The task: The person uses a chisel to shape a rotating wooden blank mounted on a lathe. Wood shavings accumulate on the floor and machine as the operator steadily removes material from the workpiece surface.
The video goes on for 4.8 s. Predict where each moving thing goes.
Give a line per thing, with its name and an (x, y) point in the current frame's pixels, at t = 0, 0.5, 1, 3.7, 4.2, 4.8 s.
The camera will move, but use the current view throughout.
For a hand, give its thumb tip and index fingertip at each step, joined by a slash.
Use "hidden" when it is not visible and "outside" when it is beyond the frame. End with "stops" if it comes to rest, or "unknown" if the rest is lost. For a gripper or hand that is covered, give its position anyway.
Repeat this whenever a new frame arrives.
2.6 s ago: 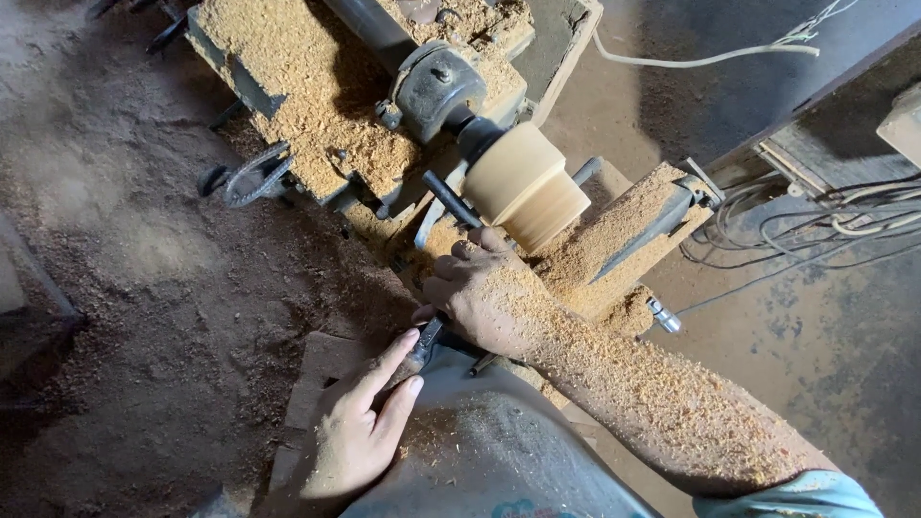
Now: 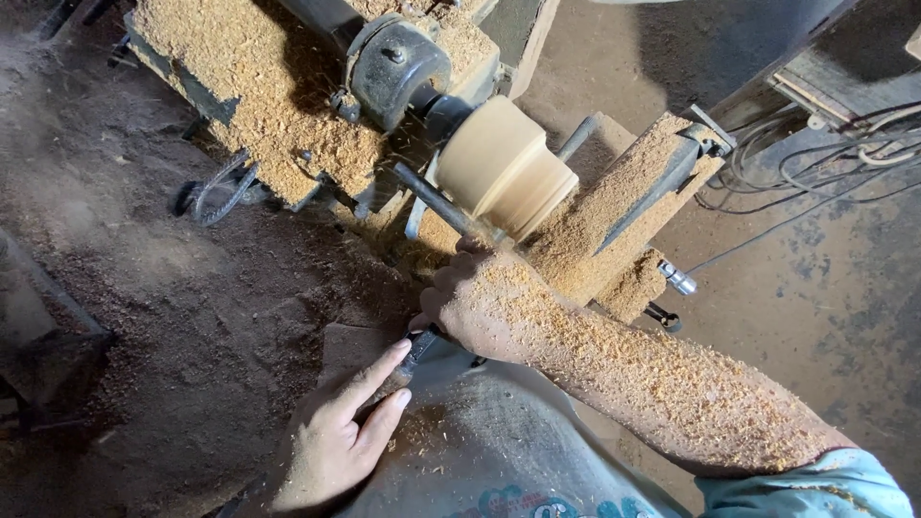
right hand: (424, 308)/(442, 311) (426, 309)/(446, 310) (416, 316)/(443, 310) (448, 298)/(455, 314) (455, 299)/(457, 309) (484, 245)/(464, 248)

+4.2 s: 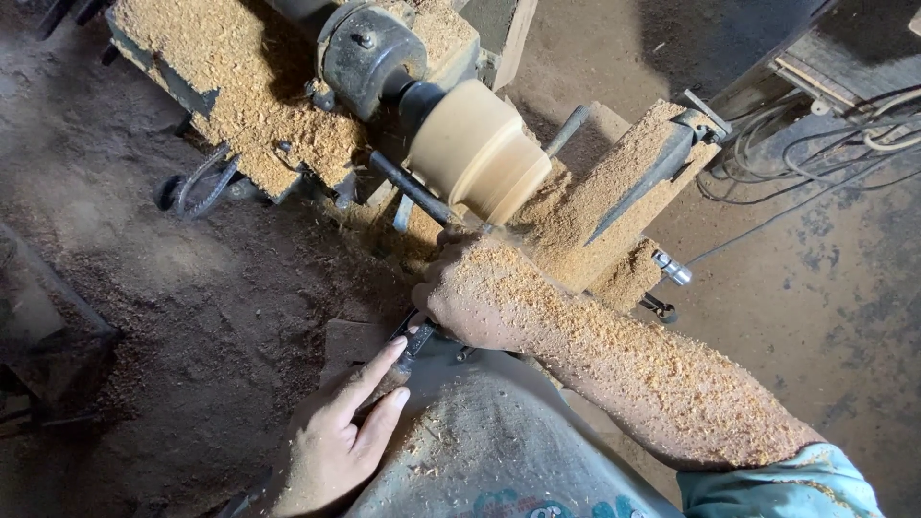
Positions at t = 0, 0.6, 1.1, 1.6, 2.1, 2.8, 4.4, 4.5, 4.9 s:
wood-handled metal chisel: (417, 340) (401, 341) (392, 337) (400, 343) (401, 344) (405, 344) (397, 333) (391, 332) (389, 331)
left hand: (400, 394)/(398, 346) (385, 394)/(382, 345) (379, 393)/(374, 344) (381, 399)/(378, 353) (383, 399)/(380, 351) (388, 402)/(386, 352) (384, 391)/(379, 343) stops
right hand: (452, 296)/(455, 306) (480, 242)/(459, 245) (440, 240)/(446, 248) (425, 295)/(438, 307) (430, 300)/(445, 312) (432, 304)/(438, 313) (397, 296)/(424, 284) (439, 239)/(446, 244) (434, 238)/(448, 240)

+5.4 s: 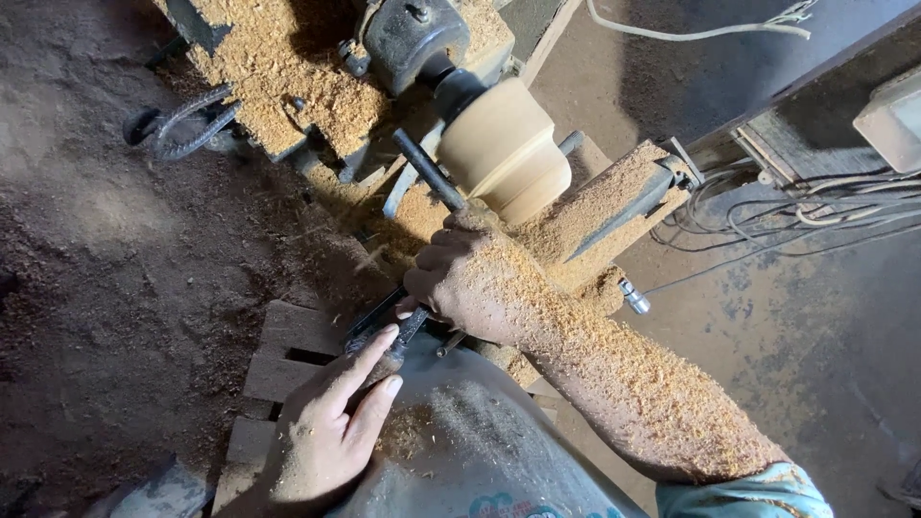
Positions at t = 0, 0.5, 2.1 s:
right hand: (467, 246)/(480, 251) (494, 239)/(487, 243) (427, 220)/(438, 242)

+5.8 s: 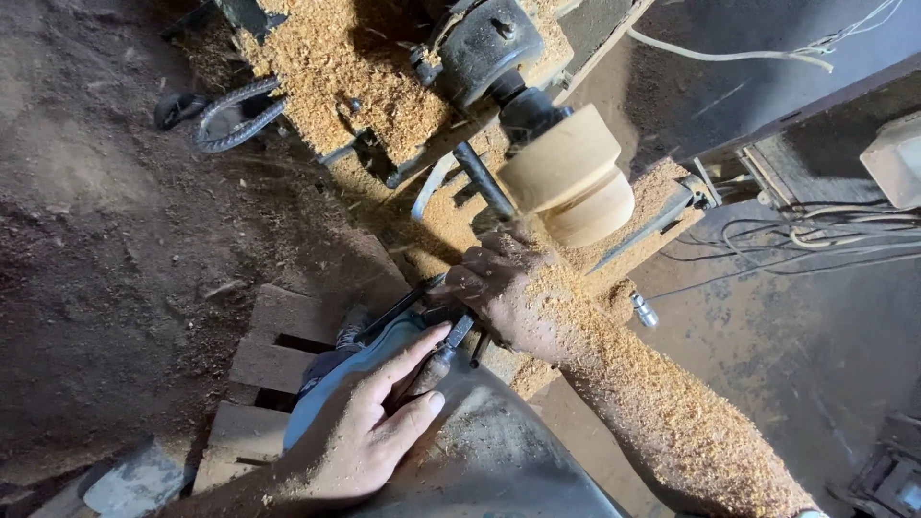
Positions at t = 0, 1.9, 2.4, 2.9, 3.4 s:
right hand: (506, 225)/(525, 252) (510, 235)/(514, 235) (479, 248)/(488, 267) (512, 245)/(531, 272) (516, 258)/(524, 261)

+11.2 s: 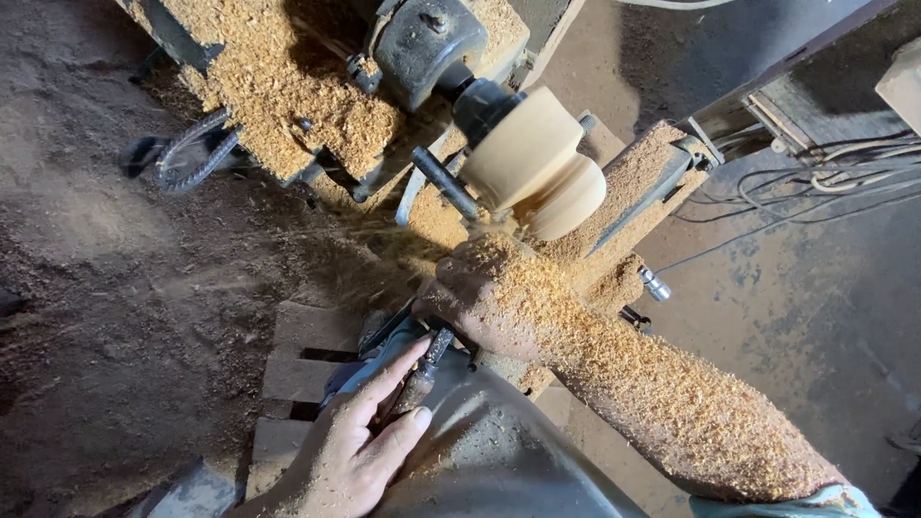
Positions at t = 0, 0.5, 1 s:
right hand: (452, 268)/(453, 268) (512, 240)/(495, 239) (492, 248)/(509, 276)

